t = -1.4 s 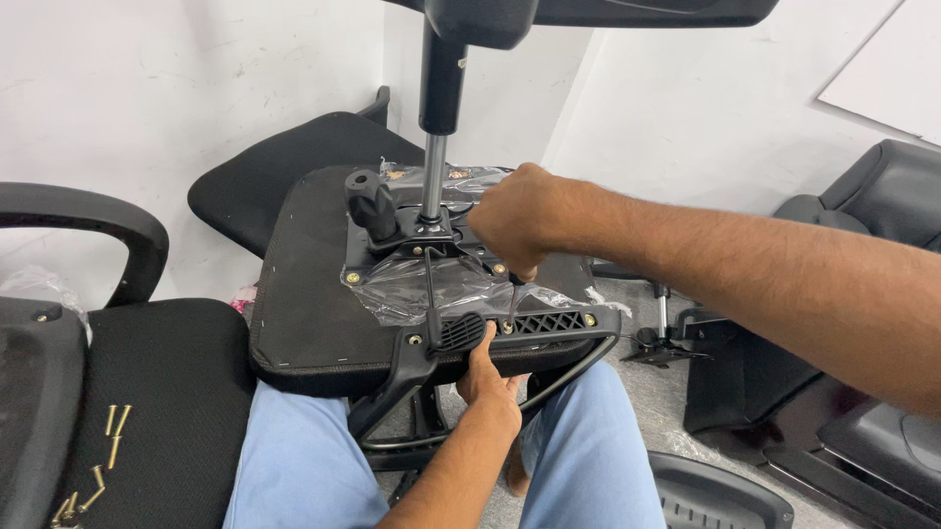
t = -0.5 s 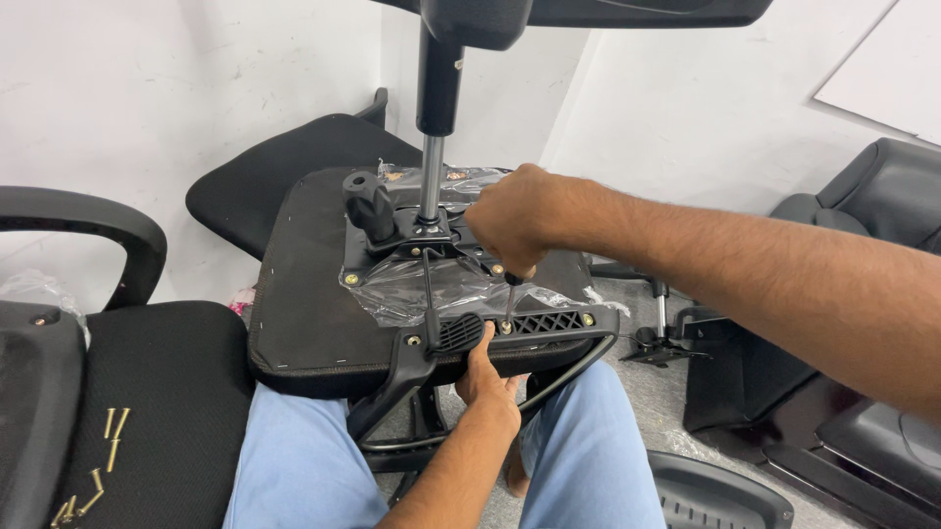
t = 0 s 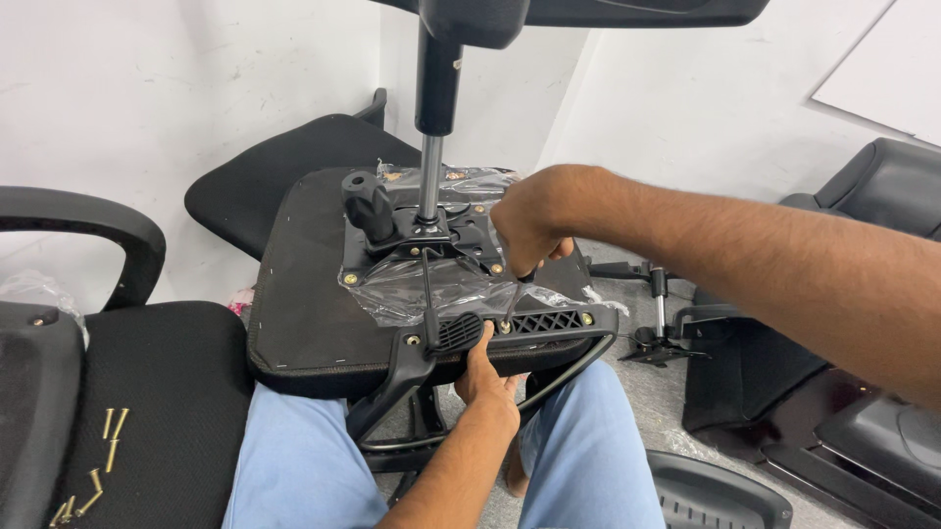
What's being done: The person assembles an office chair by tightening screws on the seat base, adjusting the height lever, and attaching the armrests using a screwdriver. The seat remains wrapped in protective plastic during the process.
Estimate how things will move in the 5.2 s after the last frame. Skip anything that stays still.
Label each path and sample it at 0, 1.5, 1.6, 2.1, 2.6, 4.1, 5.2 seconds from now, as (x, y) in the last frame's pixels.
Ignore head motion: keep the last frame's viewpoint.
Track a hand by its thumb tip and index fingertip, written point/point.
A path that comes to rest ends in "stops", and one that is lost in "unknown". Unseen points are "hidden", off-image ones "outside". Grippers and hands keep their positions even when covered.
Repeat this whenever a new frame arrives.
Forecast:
right hand: (537, 265)/(555, 259) (534, 270)/(547, 254) (538, 268)/(540, 262) (538, 264)/(560, 264) (549, 275)/(536, 263) (537, 273)/(563, 263) (530, 267)/(546, 257)

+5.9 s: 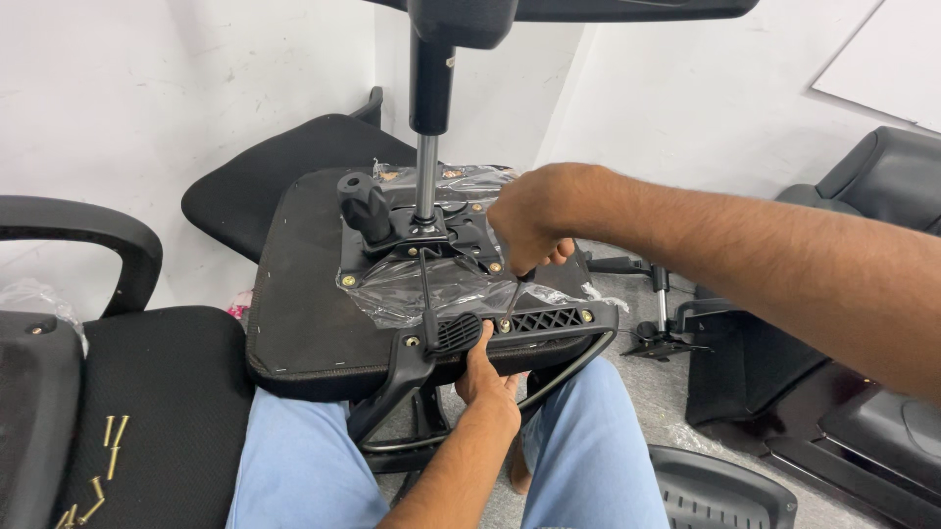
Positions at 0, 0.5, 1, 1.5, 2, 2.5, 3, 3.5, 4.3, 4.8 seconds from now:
black-handled screwdriver: (525, 275) (524, 270) (529, 277) (528, 279) (504, 311) (510, 314) (502, 316) (517, 297) (495, 304) (495, 304)
right hand: (531, 268)/(557, 261) (544, 279)/(538, 255) (549, 281)/(548, 261) (524, 316)/(548, 304) (503, 326)/(517, 314) (502, 330)/(516, 317) (505, 329)/(507, 314) (515, 306)/(513, 288) (501, 328)/(505, 323) (503, 330)/(504, 321)

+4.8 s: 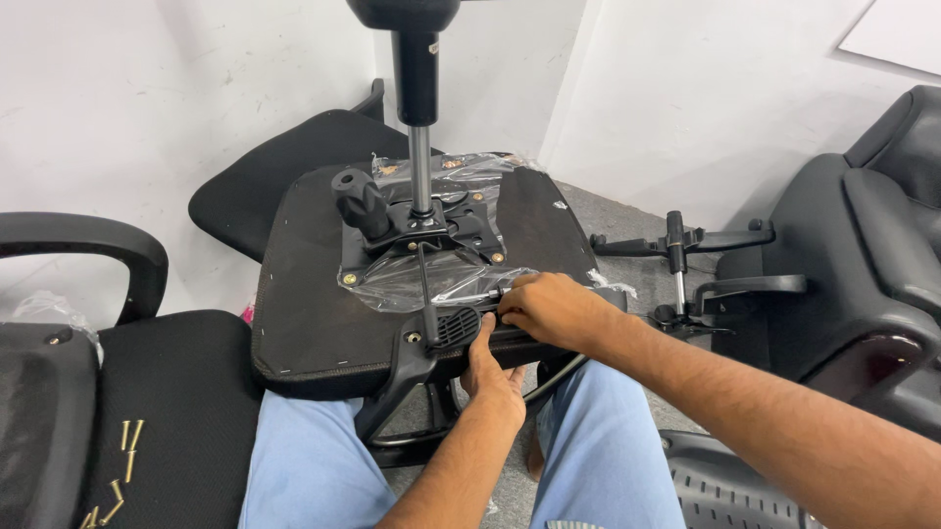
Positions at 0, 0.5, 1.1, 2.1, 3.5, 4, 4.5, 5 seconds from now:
right hand: (507, 319)/(509, 310) (515, 318)/(506, 313) (512, 316)/(502, 310) (506, 320)/(515, 314) (518, 316)/(501, 310) (512, 319)/(503, 313) (512, 316)/(503, 310) (511, 297)/(508, 293)

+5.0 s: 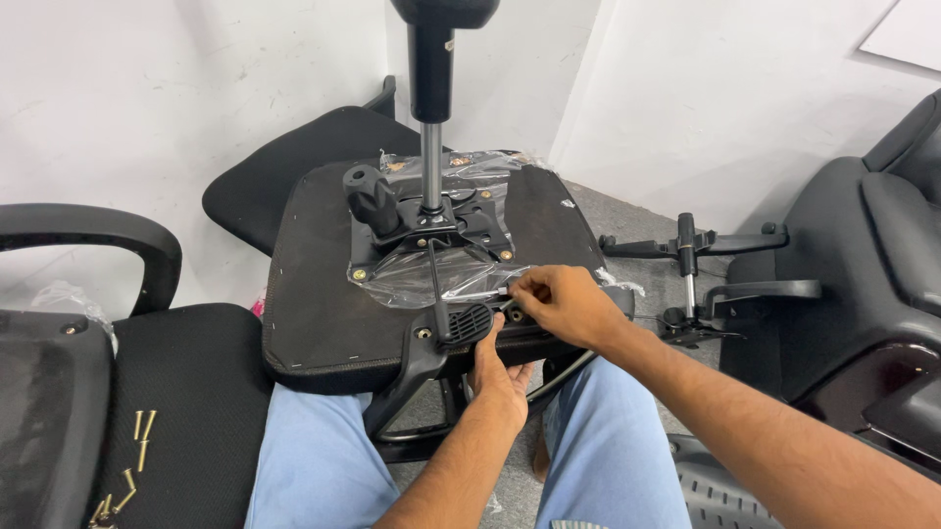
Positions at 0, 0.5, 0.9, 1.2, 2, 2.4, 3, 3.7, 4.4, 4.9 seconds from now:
black-handled screwdriver: (506, 291) (506, 291) (506, 291) (520, 288) (637, 243) (622, 265) (618, 288) (640, 318) (635, 335) (601, 347)
black office chair with plastic-wrapped seat: (434, 264) (433, 265) (432, 265) (432, 266) (432, 267) (431, 265) (430, 266) (455, 261) (461, 251) (451, 251)
brass screw: (515, 301) (511, 262) hidden hidden hidden hidden hidden hidden hidden hidden
left hand: (496, 316)/(504, 337) (496, 318)/(501, 327) (495, 318)/(501, 332) (495, 318)/(501, 335) (493, 319)/(501, 334) (491, 321)/(497, 330) (486, 324)/(496, 334) (481, 324)/(493, 339) (469, 312)/(483, 326) (429, 312)/(441, 327)
right hand: (519, 295)/(516, 291) (523, 261)/(520, 253) (538, 267)/(531, 262) (531, 294)/(525, 281) (613, 258)/(621, 269) (599, 255)/(601, 287) (592, 276)/(596, 302) (613, 302)/(607, 327) (606, 305)/(604, 332) (569, 334)/(582, 360)

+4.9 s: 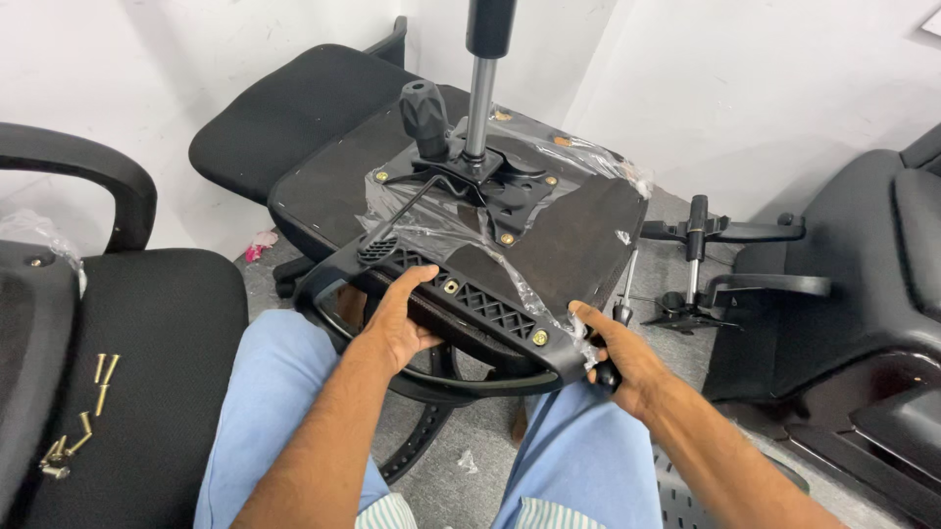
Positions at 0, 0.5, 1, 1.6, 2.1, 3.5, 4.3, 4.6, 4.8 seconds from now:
black-handled screwdriver: (620, 319) (609, 338) (599, 333) (590, 332) (588, 339) (564, 312) (515, 329) (500, 327) (499, 325)
black office chair with plastic-wrapped seat: (460, 209) (458, 221) (450, 218) stops
brass screw: (540, 338) (540, 338) (540, 338) (540, 338) (540, 338) (540, 338) (467, 384) (463, 390) (460, 390)
left hand: (432, 271)/(443, 289) (448, 292)/(437, 306) (482, 292)/(454, 322) (472, 295)/(437, 332) (464, 300)/(447, 319) (455, 321)/(443, 326) (451, 320)/(436, 331) (451, 319)/(447, 326) (451, 321)/(446, 332)
right hand: (578, 305)/(588, 333) (562, 327)/(571, 350) (554, 319)/(565, 339) (542, 318)/(555, 340) (535, 322)/(548, 344) (581, 291)/(602, 232) (509, 323)/(530, 264) (492, 311)/(513, 247) (496, 306)/(520, 241)

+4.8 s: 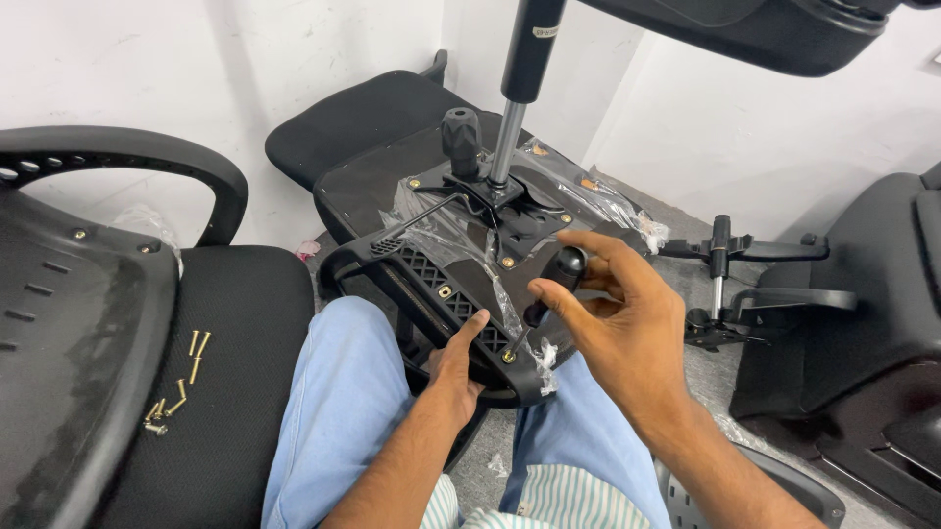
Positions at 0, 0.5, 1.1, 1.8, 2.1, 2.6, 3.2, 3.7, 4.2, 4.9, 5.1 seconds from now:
black-handled screwdriver: (540, 307) (525, 315) (516, 313) (522, 310) (531, 312) (526, 307) (534, 313) stops
left hand: (484, 317)/(476, 329) (485, 315)/(485, 326) (486, 314)/(484, 327) (485, 313)/(482, 325) (485, 311)/(481, 323) (492, 316)/(407, 282) (491, 317)/(427, 329) (491, 309)/(468, 329) (494, 311)/(470, 326) (491, 313)/(442, 339) (491, 312)/(447, 334)
right hand: (537, 291)/(561, 235) (530, 308)/(521, 258) (512, 301)/(514, 246) (523, 301)/(518, 248) (516, 296)/(537, 256) (534, 295)/(543, 246) (534, 307)/(545, 260) (543, 302)/(558, 253) (550, 302)/(555, 253) (548, 299)/(551, 263) (564, 298)/(555, 251)

